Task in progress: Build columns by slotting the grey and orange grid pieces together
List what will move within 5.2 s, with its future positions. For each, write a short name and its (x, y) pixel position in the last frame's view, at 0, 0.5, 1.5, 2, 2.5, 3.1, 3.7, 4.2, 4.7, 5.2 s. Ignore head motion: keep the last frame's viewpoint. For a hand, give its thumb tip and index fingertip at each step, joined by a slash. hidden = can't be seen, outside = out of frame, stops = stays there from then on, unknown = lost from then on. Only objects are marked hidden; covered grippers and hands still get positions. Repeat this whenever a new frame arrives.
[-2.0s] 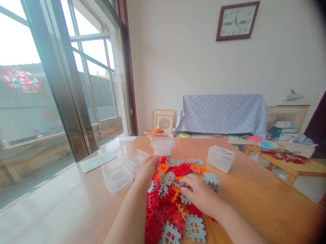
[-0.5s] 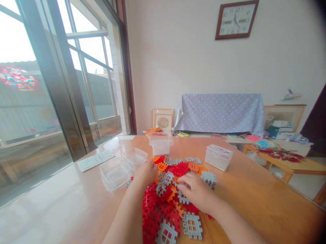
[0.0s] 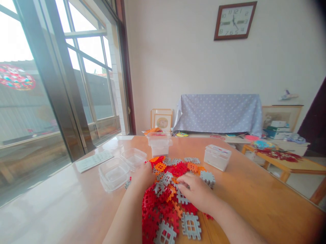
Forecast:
solid grey grid piece: hidden hidden (184, 176) (209, 169) (208, 173) (207, 175) stops
left hand: (151, 174)/(151, 170) (156, 172)/(157, 170) (183, 167)/(180, 171) (180, 164)/(177, 169) (180, 165)/(177, 169) (172, 160)/(170, 164) (173, 189)/(173, 174) (165, 172)/(167, 168) (163, 160)/(163, 159) (162, 159)/(161, 161)
right hand: (181, 186)/(177, 186) (180, 186)/(177, 186) (186, 183)/(180, 167) (210, 175)/(206, 163) (210, 180)/(204, 167) (208, 172)/(204, 163) (179, 202)/(176, 176) (181, 182)/(176, 177) (176, 187)/(170, 181) (161, 202)/(153, 187)

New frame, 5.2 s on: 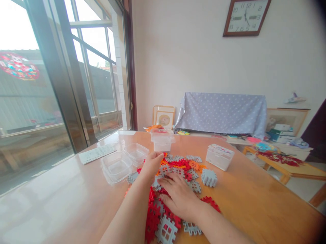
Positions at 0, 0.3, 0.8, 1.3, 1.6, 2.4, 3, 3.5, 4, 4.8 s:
solid grey grid piece: hidden (168, 185) (179, 167) (179, 162) (183, 164) (210, 170) (209, 172) stops
left hand: (165, 155)/(164, 157) (166, 156)/(165, 157) (176, 158)/(174, 162) (178, 160)/(175, 162) (182, 163)/(178, 165) (179, 159)/(177, 162) (177, 157)/(175, 161) (178, 157)/(175, 161) (169, 153)/(167, 156) (167, 154)/(165, 157)
right hand: (163, 196)/(156, 181) (174, 190)/(165, 185) (180, 169)/(178, 168) (183, 169)/(185, 159) (187, 171)/(185, 158) (213, 176)/(208, 166) (214, 171)/(210, 164) (213, 174)/(208, 166) (180, 195)/(176, 181) (168, 190)/(163, 180)

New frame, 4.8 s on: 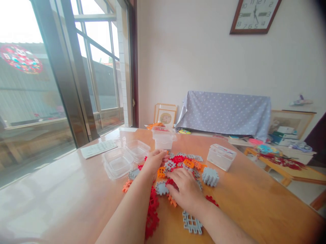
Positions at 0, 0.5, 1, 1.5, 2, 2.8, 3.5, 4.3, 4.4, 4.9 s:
solid grey grid piece: (162, 188) (162, 183) (170, 166) (177, 160) (176, 156) (212, 167) (211, 170) stops
left hand: (169, 151)/(167, 155) (168, 150)/(166, 153) (170, 149)/(170, 154) (176, 158)/(173, 158) (174, 155)/(170, 157) (183, 157)/(179, 161) (182, 156)/(179, 161) (171, 157)/(170, 157) (170, 159)/(170, 157) (172, 171)/(171, 165)
right hand: (169, 188)/(164, 178) (167, 186)/(163, 187) (178, 168)/(175, 169) (182, 166)/(179, 160) (183, 168)/(184, 162) (214, 173)/(210, 160) (216, 177)/(210, 163) (203, 163)/(200, 158) (195, 167)/(191, 160) (182, 178)/(183, 164)

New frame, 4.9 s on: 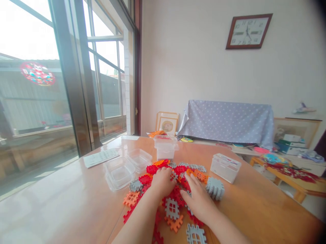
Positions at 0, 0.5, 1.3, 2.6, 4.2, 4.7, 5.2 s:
solid grey grid piece: hidden hidden hidden (175, 176) (176, 185) stops
left hand: (174, 182)/(174, 176) (173, 174)/(174, 169) (125, 153)/(130, 151) (146, 155)/(147, 156) unknown
right hand: (185, 190)/(185, 174) (180, 187)/(178, 174) (154, 189)/(150, 184) (178, 174)/(176, 173) (165, 162)/(172, 163) (168, 166)/(170, 166) (166, 167)/(165, 164)

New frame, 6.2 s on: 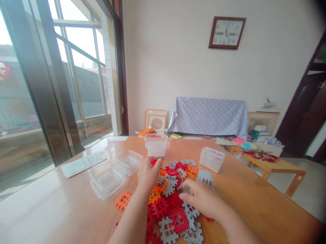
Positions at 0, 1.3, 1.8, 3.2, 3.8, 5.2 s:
solid grey grid piece: (170, 185) (170, 185) (173, 180) (206, 172) stops
left hand: (164, 162)/(161, 161) (163, 168)/(160, 160) (178, 186)/(173, 179) (175, 164)/(173, 167) (173, 163)/(171, 167) (165, 167)/(163, 167)
right hand: (183, 197)/(183, 191) (183, 188)/(179, 185) (184, 187)/(180, 185) (211, 177)/(206, 169) (211, 177)/(206, 168) (211, 170)/(207, 164)

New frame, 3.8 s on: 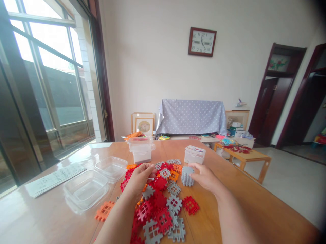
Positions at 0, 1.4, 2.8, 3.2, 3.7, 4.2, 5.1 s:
solid grey grid piece: (148, 192) (148, 192) (158, 170) (168, 173) (168, 174) (170, 176) (188, 168)
left hand: (155, 164)/(154, 169) (148, 170)/(147, 170) (154, 166)/(156, 165) (163, 166)/(165, 171) (165, 175)/(162, 169) (168, 176)/(166, 172) (162, 168)/(160, 169)
right hand: (192, 174)/(188, 166) (191, 167)/(188, 162) (173, 173)/(170, 166) (174, 174)/(170, 174) (176, 173)/(171, 167) (172, 183)/(168, 170) (191, 172)/(187, 163)

